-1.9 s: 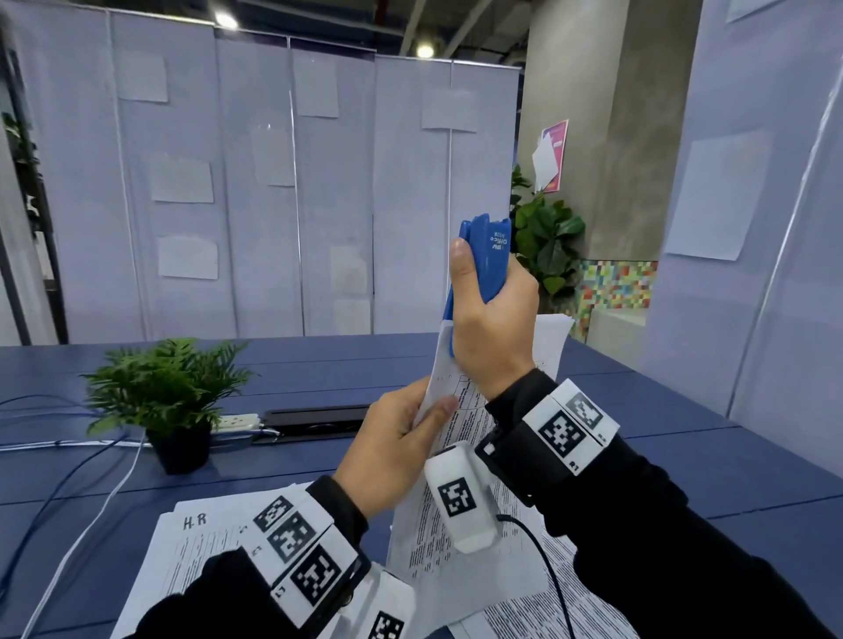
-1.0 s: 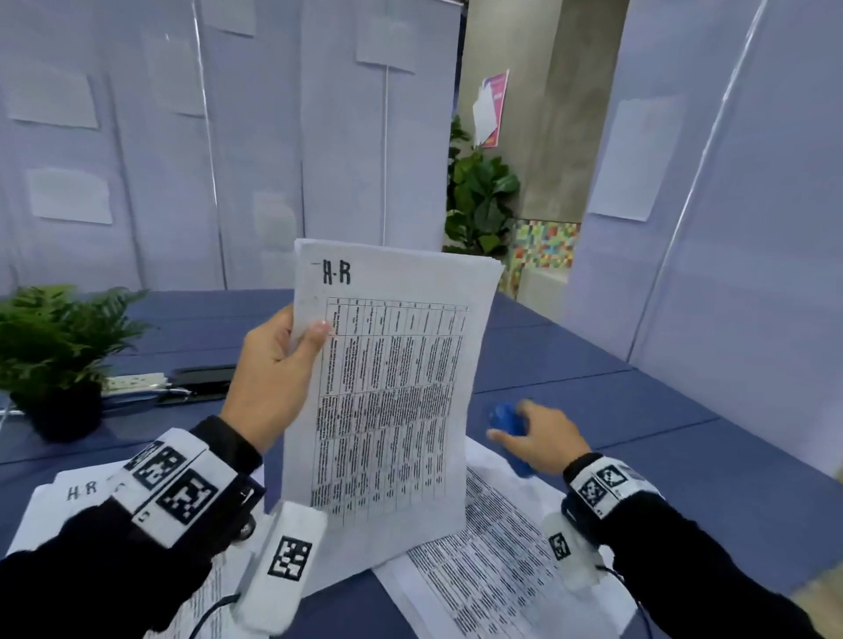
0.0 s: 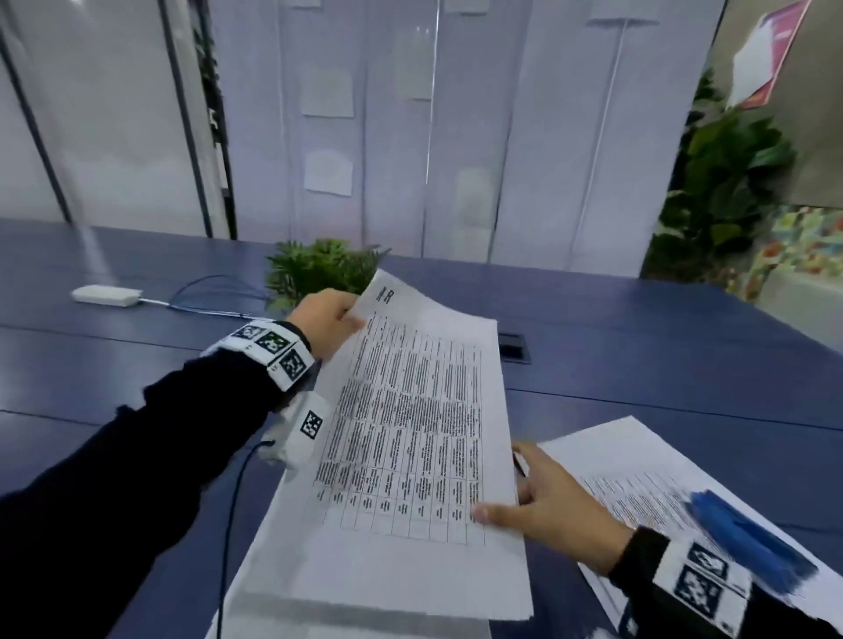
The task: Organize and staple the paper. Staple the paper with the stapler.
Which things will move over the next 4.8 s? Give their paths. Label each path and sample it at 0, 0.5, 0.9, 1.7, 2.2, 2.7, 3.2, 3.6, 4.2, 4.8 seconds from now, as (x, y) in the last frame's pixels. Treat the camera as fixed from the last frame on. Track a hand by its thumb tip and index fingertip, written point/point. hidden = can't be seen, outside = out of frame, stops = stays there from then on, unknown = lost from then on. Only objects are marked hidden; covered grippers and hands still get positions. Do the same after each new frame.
blue stapler: (751, 541) (751, 541) (751, 541) (734, 530) (705, 508) (624, 519) (591, 510) (588, 507) (593, 510) (587, 505)
printed paper set marked H-R: (406, 441) (368, 505) (365, 512) (372, 433) stops
printed paper set without heading: (659, 507) (659, 507) (659, 507) (683, 533) (679, 531) (672, 567) (649, 567) stops
left hand: (361, 316)/(364, 323) (331, 420)/(317, 396) (331, 425)/(325, 379) (531, 455)/(520, 450) (556, 464)/(548, 445) (567, 527)/(583, 493) (550, 538)/(581, 485) (551, 543)/(573, 484) stops
right hand: (474, 520)/(483, 452) (428, 576)/(455, 463) (434, 575)/(456, 478) (707, 516)/(707, 475) (701, 516)/(686, 474) (602, 533)/(610, 509) (567, 515)/(576, 509) (565, 518)/(573, 503) (565, 517)/(584, 506) (571, 518)/(583, 502)

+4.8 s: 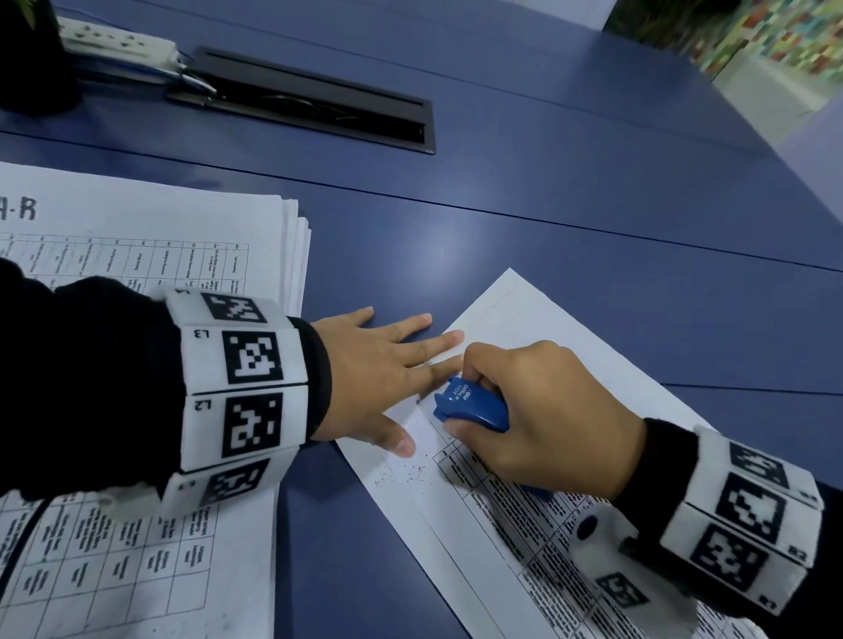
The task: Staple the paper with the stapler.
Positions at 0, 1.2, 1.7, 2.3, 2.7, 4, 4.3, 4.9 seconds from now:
blue stapler: (478, 410) (484, 428) (508, 401) hidden hidden hidden hidden (567, 424)
left hand: (419, 449)/(465, 354) (418, 447)/(458, 356) (420, 449)/(467, 349) (417, 449)/(454, 377) (418, 450)/(454, 371) (420, 454)/(449, 377) (417, 453)/(444, 371) (421, 446)/(461, 348)
right hand: (451, 424)/(474, 401) (437, 404)/(473, 397) (466, 411)/(490, 381) (457, 389)/(440, 393) (456, 379)/(453, 391) (444, 385)/(447, 393) (442, 382)/(447, 391) (483, 367)/(483, 378)

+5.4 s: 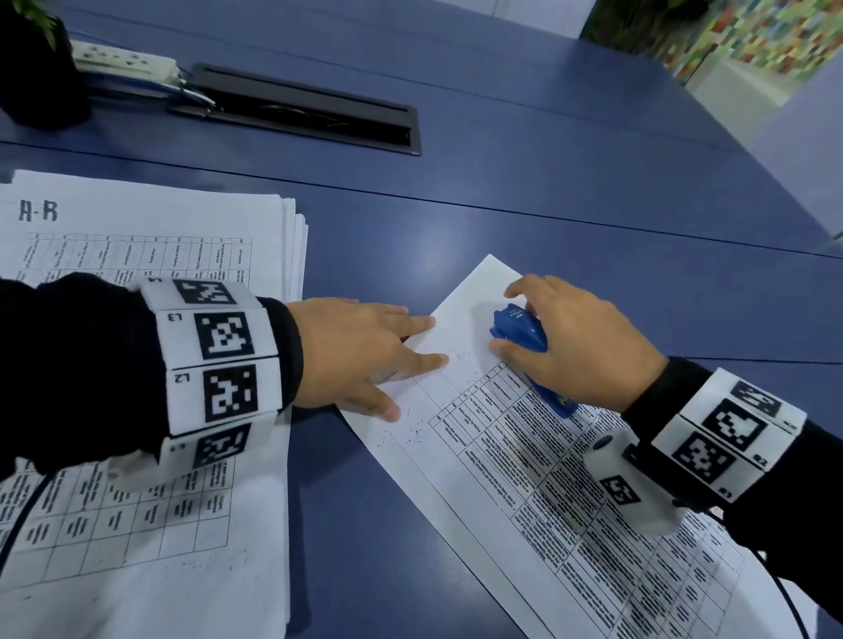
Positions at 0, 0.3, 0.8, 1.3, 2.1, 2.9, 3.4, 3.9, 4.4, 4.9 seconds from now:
blue stapler: (529, 350) (513, 363) (454, 411) (434, 420) (430, 421) (433, 419) (439, 412) (431, 421) (442, 405) (423, 418)
left hand: (406, 413)/(451, 356) (407, 423)/(451, 362) (405, 428)/(448, 367) (406, 424)/(425, 392) (402, 426)/(401, 410) (396, 424)/(400, 418) (399, 425)/(434, 382) (400, 426)/(401, 406) (399, 426)/(415, 384) (401, 425)/(411, 397)
right hand: (491, 338)/(504, 297) (485, 377)/(488, 342) (430, 431)/(407, 402) (449, 434)/(426, 414) (445, 435)/(414, 412) (437, 433)/(415, 414) (429, 422)/(430, 407) (440, 436)/(413, 414) (414, 420)/(429, 397) (432, 441)/(416, 412)

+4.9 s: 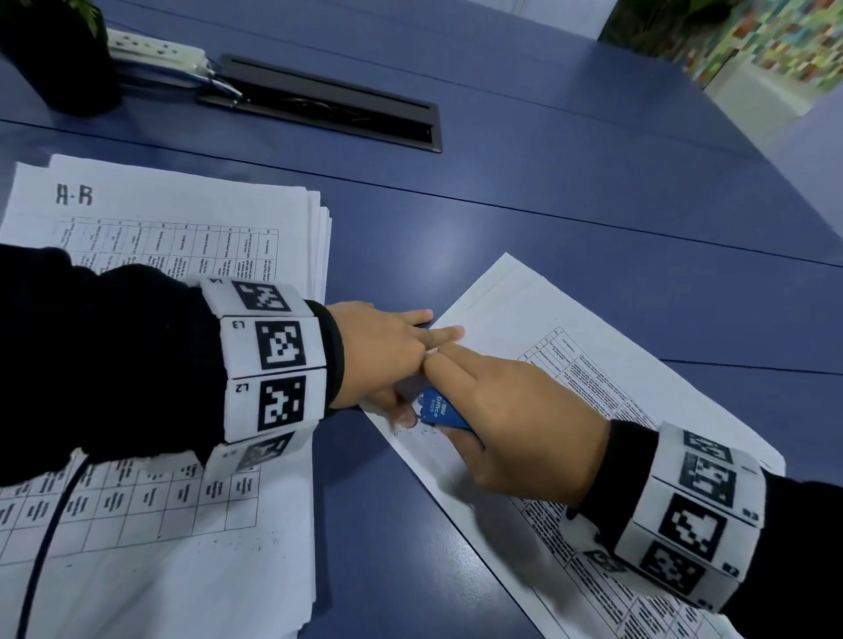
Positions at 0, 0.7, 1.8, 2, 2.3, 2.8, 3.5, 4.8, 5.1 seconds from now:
blue stapler: (445, 411) (454, 408) (542, 357) (549, 346) (555, 351) (566, 361) (566, 361) hidden hidden
left hand: (420, 418)/(429, 391) (417, 420)/(447, 374) (419, 421)/(468, 350) (421, 418)/(468, 349) (413, 410)/(441, 364) (408, 408)/(411, 391) (406, 416)/(415, 381) (405, 411)/(437, 376) (407, 410)/(443, 374)
right hand: (452, 434)/(437, 405) (443, 423)/(442, 404) (507, 362)/(517, 341) (512, 348)/(524, 317) (480, 369)/(473, 342) (443, 405)/(437, 410) (452, 418)/(432, 407) (499, 339)/(494, 352) (481, 346)/(481, 356)

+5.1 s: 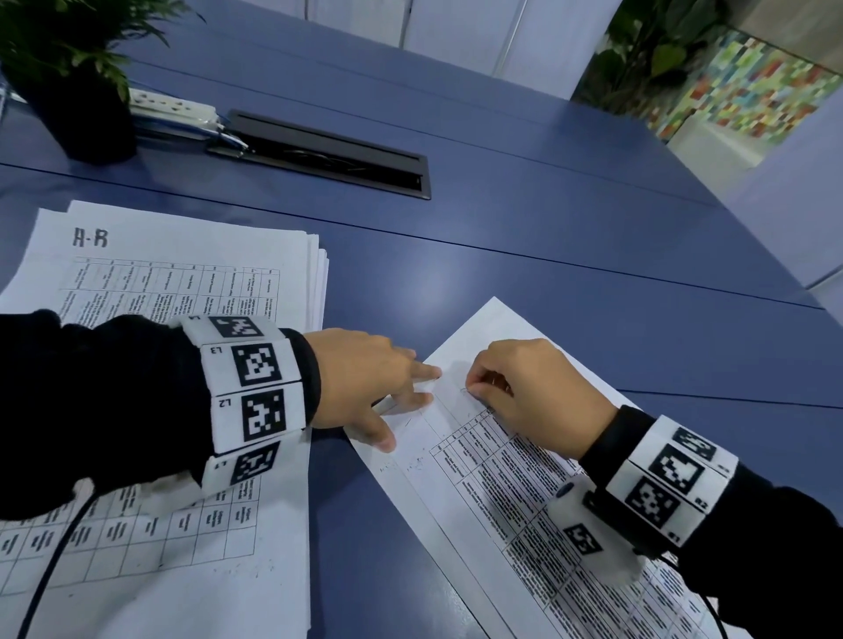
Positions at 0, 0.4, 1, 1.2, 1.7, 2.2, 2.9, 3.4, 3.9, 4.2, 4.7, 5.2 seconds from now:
blue stapler: hidden (536, 391) (457, 424) (446, 422) (437, 428) (427, 433) (420, 428) (436, 424) (414, 417) (408, 424) (433, 424) (503, 411)
left hand: (398, 440)/(432, 405) (404, 430)/(448, 376) (398, 433)/(449, 392) (400, 433)/(449, 393) (400, 434)/(443, 402) (402, 435)/(434, 406) (399, 446)/(433, 402) (401, 443)/(438, 395) (399, 445)/(433, 389) (397, 438)/(432, 388) (399, 445)/(442, 391) (398, 446)/(454, 375)
right hand: (468, 378)/(468, 388) (499, 372)/(519, 339) (427, 441)/(425, 408) (417, 438)/(404, 398) (417, 451)/(411, 410) (448, 452)/(429, 430) (433, 455)/(419, 422) (410, 430)/(436, 415) (403, 429)/(407, 402) (424, 456)/(411, 420) (404, 428)/(428, 414) (471, 421)/(482, 397)

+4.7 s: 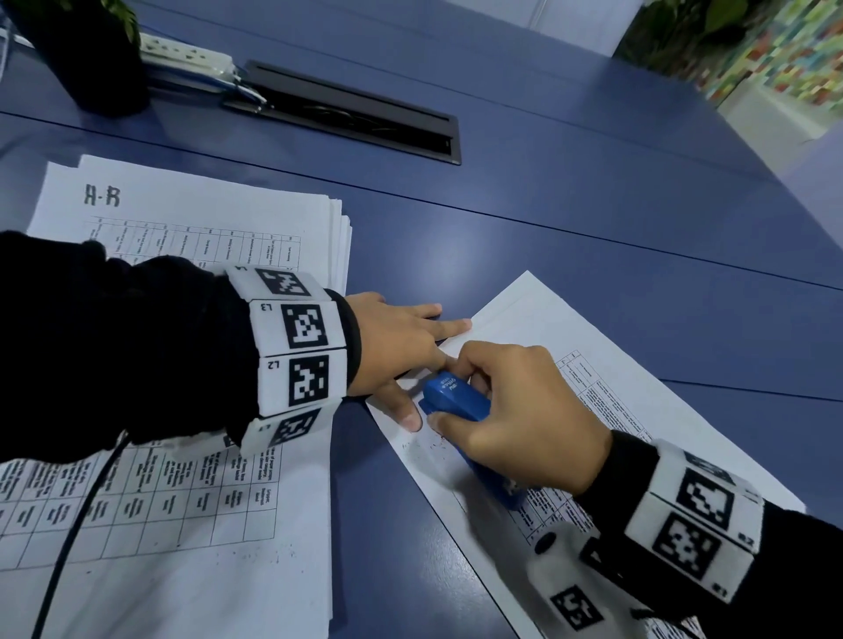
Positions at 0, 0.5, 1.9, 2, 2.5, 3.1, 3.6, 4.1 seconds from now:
blue stapler: (464, 411) (541, 400) hidden hidden (613, 367) stops
left hand: (423, 428)/(469, 373) (421, 430)/(483, 356) (426, 420)/(464, 337) (426, 420)/(465, 336) (426, 418)/(466, 336) (408, 425)/(455, 367) (410, 424)/(438, 382) (410, 425)/(452, 370)
right hand: (430, 412)/(456, 399) (502, 407)/(515, 383) (495, 368)/(498, 375) (495, 367)/(499, 374) (507, 353)/(510, 363) (419, 382)/(422, 395) (413, 387)/(414, 396) (422, 385)/(423, 391)

